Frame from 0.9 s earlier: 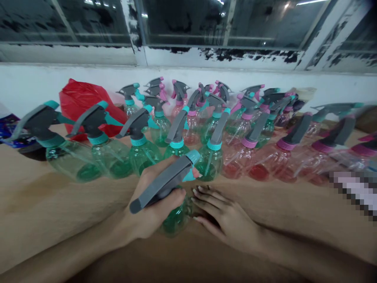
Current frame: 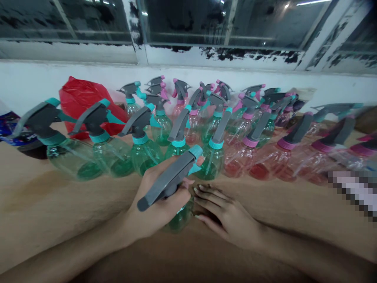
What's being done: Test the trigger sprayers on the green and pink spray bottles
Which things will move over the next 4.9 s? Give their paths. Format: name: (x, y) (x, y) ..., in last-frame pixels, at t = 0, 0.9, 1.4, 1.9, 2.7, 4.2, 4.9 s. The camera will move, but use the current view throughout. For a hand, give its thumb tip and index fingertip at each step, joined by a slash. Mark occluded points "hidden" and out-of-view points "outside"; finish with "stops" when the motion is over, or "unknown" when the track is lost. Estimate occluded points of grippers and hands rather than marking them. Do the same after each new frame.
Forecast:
left hand: (188, 183)/(198, 170) (186, 184)/(198, 173) (184, 185)/(197, 178) (187, 184)/(192, 181) (183, 186)/(194, 177) (186, 183)/(187, 185) (184, 186)/(188, 182)

